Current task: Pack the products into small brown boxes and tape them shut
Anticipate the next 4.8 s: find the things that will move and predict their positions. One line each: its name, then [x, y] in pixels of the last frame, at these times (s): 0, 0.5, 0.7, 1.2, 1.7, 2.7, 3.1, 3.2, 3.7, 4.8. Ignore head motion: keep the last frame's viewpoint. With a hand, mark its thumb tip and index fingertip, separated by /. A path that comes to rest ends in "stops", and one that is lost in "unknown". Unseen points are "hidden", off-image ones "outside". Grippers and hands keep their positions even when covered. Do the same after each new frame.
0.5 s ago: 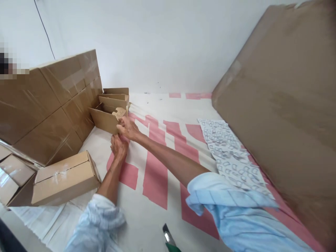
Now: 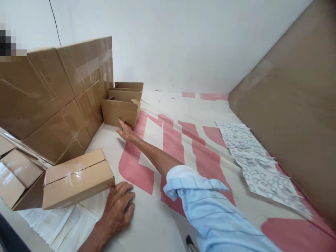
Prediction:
open small brown box: [120, 113] [124, 106] stops
small brown box with taped flaps: [78, 179] [78, 179] [78, 179] [87, 199] outside outside outside outside outside outside
green utility knife: [192, 246] [192, 246] [192, 246] [192, 246] [192, 246] outside outside outside outside outside
left hand: [128, 205]/[136, 198] [135, 208]/[138, 205] [134, 208]/[138, 204] [68, 228]/[68, 218] outside/[85, 223] outside/[96, 225] outside/[94, 238] outside/[93, 243] outside outside
right hand: [115, 129]/[116, 120] [111, 123]/[112, 117] [96, 159]/[94, 142] [103, 205]/[104, 168] outside/[144, 224] outside outside outside unknown

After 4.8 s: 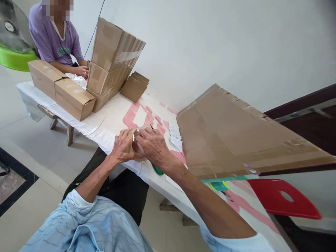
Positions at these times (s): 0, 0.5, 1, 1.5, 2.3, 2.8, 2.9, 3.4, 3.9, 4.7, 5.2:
small brown box with taped flaps: [142, 142] [142, 142] [142, 143] [142, 143] [141, 144] [141, 144] [141, 144] [147, 142] [150, 140] stops
small white sticker: hidden hidden hidden hidden hidden hidden hidden [180, 136] [193, 170] [175, 151] [173, 148]
left hand: [141, 155]/[139, 130] [143, 155]/[140, 131] [145, 158]/[140, 131] [144, 157]/[139, 131] [144, 157]/[138, 130] [144, 158]/[137, 127] [143, 157]/[137, 127] [141, 156]/[137, 127] [137, 150]/[136, 123] stops
right hand: [140, 140]/[136, 141] [140, 140]/[137, 140] [138, 141]/[135, 142] [138, 140]/[134, 140] [137, 141]/[133, 142] [137, 141]/[134, 142] [137, 141]/[134, 142] [182, 135]/[181, 136] [191, 168]/[192, 169] [175, 155]/[173, 154] [173, 152]/[170, 150]

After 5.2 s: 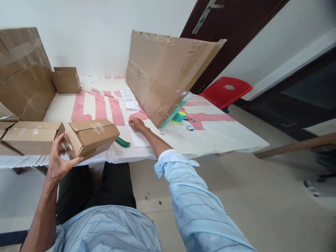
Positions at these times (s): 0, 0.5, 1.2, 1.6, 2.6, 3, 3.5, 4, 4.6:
small brown box with taped flaps: [90, 139] [92, 139] [91, 141] [83, 144] [85, 146] [85, 145] [87, 144] [89, 145] [94, 147]
left hand: [83, 156]/[65, 134] [83, 156]/[65, 135] [92, 161]/[69, 138] [95, 157]/[70, 139] [97, 157]/[74, 136] [97, 156]/[75, 136] [91, 159]/[73, 138] [81, 164]/[66, 140] [79, 152]/[70, 139]
right hand: [131, 125]/[129, 125] [132, 124]/[130, 124] [113, 126]/[108, 126] [82, 147]/[80, 149] [83, 146]/[83, 149] [83, 146]/[83, 147] [87, 135]/[83, 131] [101, 144]/[101, 135] [121, 139]/[121, 137]

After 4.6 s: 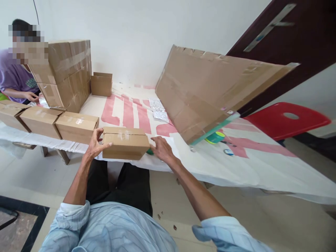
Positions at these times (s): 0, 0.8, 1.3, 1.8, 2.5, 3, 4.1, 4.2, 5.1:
small brown box with taped flaps: [125, 143] [125, 143] [124, 144] [124, 144] [125, 140] [124, 140] [122, 132] stops
green utility knife: [150, 150] [143, 129] [134, 126] hidden hidden hidden [163, 140] stops
scrap of clear tape: hidden hidden hidden hidden [122, 136] [123, 136] [164, 135] [188, 137] [193, 141]
left hand: [112, 144]/[104, 131] [112, 145]/[106, 136] [113, 145]/[108, 134] [112, 145]/[108, 129] [113, 146]/[105, 122] [114, 145]/[106, 123] [112, 130]/[104, 116] stops
right hand: [148, 143]/[148, 141] [146, 130]/[144, 132] [133, 128]/[133, 131] unknown

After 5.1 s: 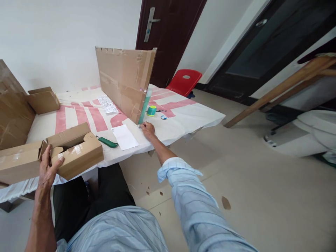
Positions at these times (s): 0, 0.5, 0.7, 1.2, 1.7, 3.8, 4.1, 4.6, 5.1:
small brown box with taped flaps: [76, 152] [76, 152] [75, 152] [76, 152] [79, 155] [84, 158] [83, 157] [83, 154] [83, 157]
green product canister: hidden hidden hidden hidden hidden [85, 159] [81, 159] [78, 157] [79, 152]
left hand: [63, 156]/[51, 144] [63, 156]/[51, 145] [63, 156]/[51, 145] [63, 156]/[51, 145] [49, 156]/[52, 149] [75, 176]/[59, 150] [74, 177]/[57, 150] [70, 167]/[57, 145] [72, 162]/[59, 143]
right hand: [141, 126]/[141, 127] [141, 126]/[142, 128] [139, 128]/[141, 131] [137, 130]/[138, 133] [144, 131]/[142, 133] [93, 159]/[82, 156] [89, 161]/[80, 156] [85, 160]/[77, 152] [85, 152]/[74, 147]

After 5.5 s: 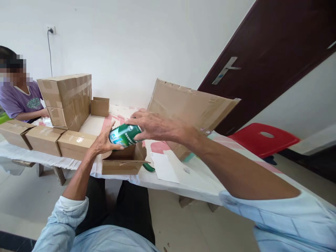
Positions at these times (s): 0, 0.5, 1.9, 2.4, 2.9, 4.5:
small brown box with taped flaps: [123, 157] [123, 157] [123, 157] [133, 158] [136, 127] [94, 119]
green product canister: [126, 134] [118, 116] hidden hidden [104, 115] [100, 106]
left hand: [123, 148]/[115, 121] [108, 113]/[101, 100] unknown
right hand: [135, 136]/[125, 129] [127, 124]/[129, 110] [131, 136]/[134, 126] [140, 138]/[143, 143] [147, 118]/[148, 121] [111, 156]/[114, 134]

